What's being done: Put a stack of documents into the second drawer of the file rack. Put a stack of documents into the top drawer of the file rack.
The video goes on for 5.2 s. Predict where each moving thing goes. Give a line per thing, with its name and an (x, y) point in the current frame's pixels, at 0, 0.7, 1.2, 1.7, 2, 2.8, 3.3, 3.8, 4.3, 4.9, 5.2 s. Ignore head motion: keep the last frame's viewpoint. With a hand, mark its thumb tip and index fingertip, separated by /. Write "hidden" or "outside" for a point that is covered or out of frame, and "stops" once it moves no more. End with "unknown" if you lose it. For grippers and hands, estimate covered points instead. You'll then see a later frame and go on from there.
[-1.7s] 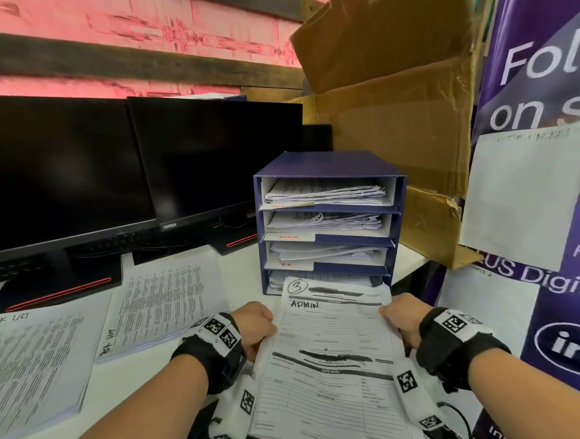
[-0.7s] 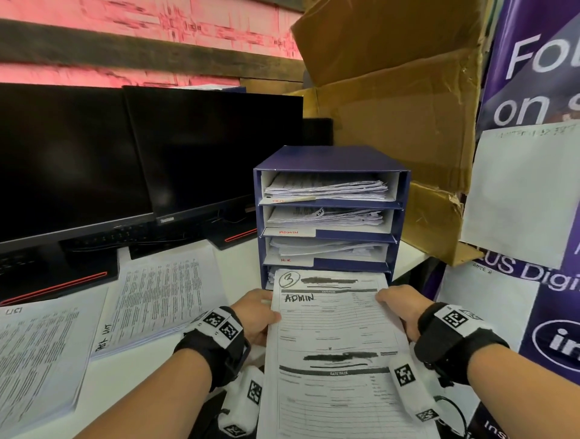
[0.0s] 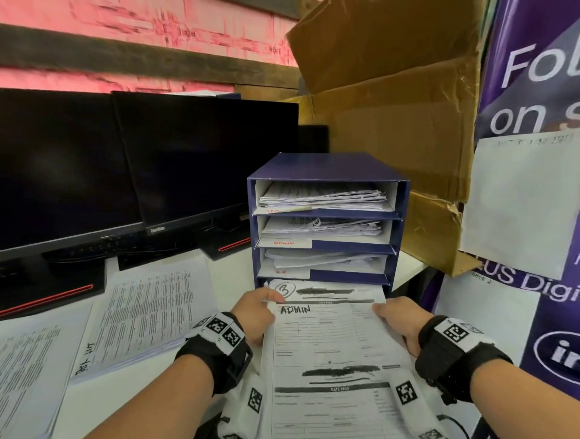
stack of forms marked ADMIN: (335, 369) (321, 350) (324, 331) (315, 305) (321, 290) (310, 286) stops
paper stack with TASK LIST written on the side: (147, 310) (147, 310) (147, 310) (147, 310) (147, 310) (147, 310) (121, 341) (113, 340) (119, 336) (101, 350) (87, 364)
paper stack with TASK LIST written on top: (32, 373) (32, 373) (32, 373) (32, 373) (32, 373) (32, 373) outside outside (10, 431) outside outside
left hand: (267, 318)/(284, 304) (274, 318)/(280, 299) (281, 316)/(265, 308) (264, 302)/(263, 308) (274, 298)/(265, 295) (174, 351)/(172, 336) (8, 421)/(1, 412) outside outside outside outside
right hand: (371, 308)/(372, 315) (360, 296)/(357, 305) (374, 317)/(361, 315) (357, 333)/(356, 331) (362, 303)/(365, 293) (227, 321)/(224, 310) (146, 359)/(142, 340) (153, 357)/(144, 343) (169, 343)/(142, 342) (118, 371)/(102, 352) (104, 369)/(76, 345)

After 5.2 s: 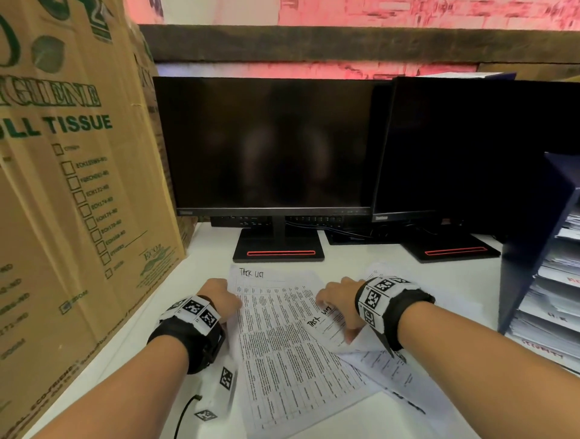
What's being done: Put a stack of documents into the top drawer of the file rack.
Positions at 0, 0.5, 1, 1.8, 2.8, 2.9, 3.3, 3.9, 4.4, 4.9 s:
paper stack with TASK LIST written on the side: (385, 344) (382, 345) (349, 340) (390, 356) (385, 347) (383, 343) (406, 298) (454, 283) (451, 307) (468, 292)
paper stack with TASK LIST written on top: (285, 344) (284, 343) (265, 353) (288, 354) (295, 343) (291, 341) (300, 308) (302, 297) (341, 263) hidden
left hand: (234, 302)/(234, 300) (232, 298)/(242, 297) (210, 298)/(233, 286) (256, 301)/(273, 290) (265, 292)/(285, 280) (261, 290)/(279, 278) (274, 255)/(278, 245) (249, 245)/(250, 223) (345, 188)/(334, 181) (359, 209)/(340, 183)
right hand: (346, 337)/(320, 303) (341, 315)/(325, 308) (329, 270)/(316, 241) (376, 354)/(359, 304) (410, 317)/(428, 306) (414, 299)/(422, 284) (441, 249)/(441, 235) (493, 225)/(490, 212) (474, 222)/(467, 207) (488, 214)/(501, 196)

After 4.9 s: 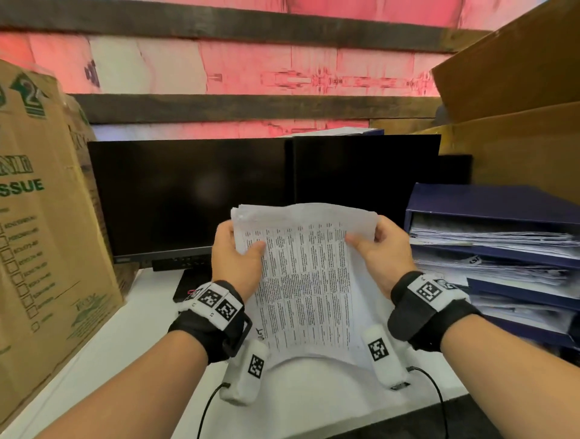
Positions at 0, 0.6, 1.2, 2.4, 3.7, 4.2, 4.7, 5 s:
paper stack with TASK LIST written on the side: (306, 285) (305, 264) (327, 295) (363, 296) (498, 263) (490, 238) (487, 233) (501, 234)
left hand: (260, 239)/(243, 221) (253, 227)/(258, 226) (280, 268)/(282, 265) (323, 284)/(323, 270) (422, 229)/(426, 238) (425, 239)/(422, 236) (447, 240)/(429, 221) (454, 241)/(450, 243)
right hand: (348, 233)/(352, 220) (348, 231)/(350, 216) (369, 281)/(370, 262) (407, 305)/(407, 281) (573, 262)/(554, 267) outside/(571, 252) (575, 236)/(564, 234) (569, 235)/(560, 237)

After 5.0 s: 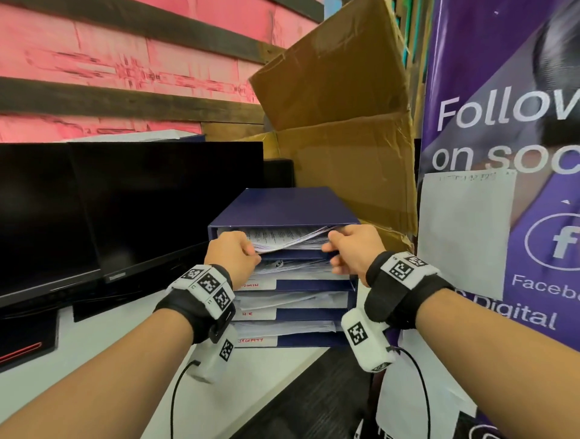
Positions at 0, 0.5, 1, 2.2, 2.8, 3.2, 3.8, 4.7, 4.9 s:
paper stack with TASK LIST written on the side: (290, 239) (284, 238) (282, 238) (281, 240) (294, 246) (282, 276) (255, 366) (99, 330) (105, 328)
left hand: (257, 251)/(251, 254) (256, 249)/(248, 244) (252, 254)/(246, 251) (246, 255)/(241, 243) (229, 268)/(241, 274) (215, 316)/(216, 319) (192, 320)/(199, 309) (37, 265)/outside (62, 266)/(63, 250)
right hand: (331, 234)/(330, 235) (338, 244)/(331, 244) (333, 244)/(328, 239) (338, 269)/(321, 242) (383, 243)/(365, 251) (325, 279)/(317, 279) (316, 320)/(301, 294) (159, 257)/(165, 195) (162, 251)/(138, 221)

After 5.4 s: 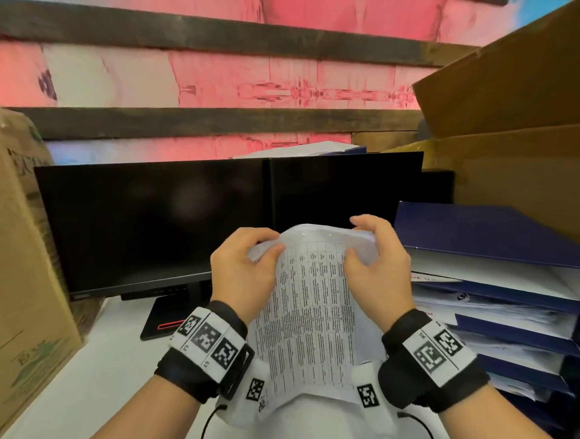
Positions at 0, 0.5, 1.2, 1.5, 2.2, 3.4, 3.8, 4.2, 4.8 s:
paper stack with TASK LIST written on the side: (313, 317) (302, 318) (300, 323) (301, 326) (299, 314) (419, 371) (506, 388) (516, 385) (531, 359)
left hand: (280, 243)/(279, 233) (260, 255)/(259, 245) (253, 278)/(244, 272) (255, 297)/(251, 283) (256, 330)/(250, 319) (356, 378)/(359, 364) (431, 378)/(431, 361) (446, 390)/(433, 372) (437, 347)/(440, 344)
right hand: (350, 249)/(350, 220) (341, 267)/(342, 247) (341, 297)/(351, 268) (342, 310)/(347, 282) (344, 352)/(345, 330) outside/(483, 400) outside outside outside

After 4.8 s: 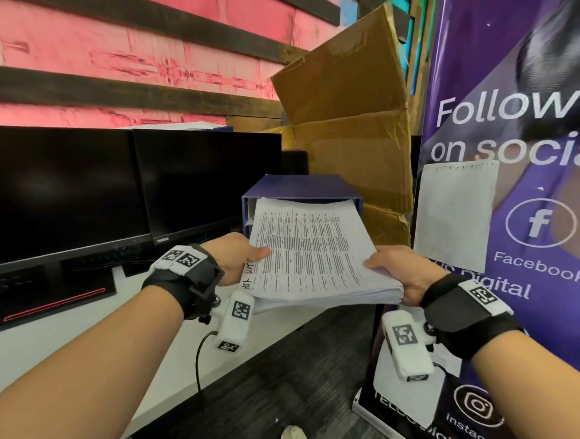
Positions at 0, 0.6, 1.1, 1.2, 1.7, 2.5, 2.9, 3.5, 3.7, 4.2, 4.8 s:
paper stack with TASK LIST written on the side: (313, 249) (307, 229) (299, 220) (300, 219) (300, 215) (300, 214) (302, 213) stops
left hand: (264, 255)/(270, 256) (261, 223)/(262, 232) (254, 225)/(255, 232) (256, 223)/(256, 229) (255, 206)/(252, 210) (264, 223)/(250, 212) (267, 219)/(253, 219) (256, 215)/(257, 226) (253, 222)/(256, 228) (257, 228)/(269, 218) (258, 223)/(273, 216)
right hand: (367, 269)/(355, 261) (352, 237)/(349, 239) (336, 224)/(337, 229) (336, 221)/(336, 224) (339, 220)/(339, 223) (333, 214)/(352, 208) (335, 221)/(341, 215) (336, 218)/(334, 215) (337, 228)/(332, 222) (325, 234)/(318, 226) (331, 226)/(323, 223)

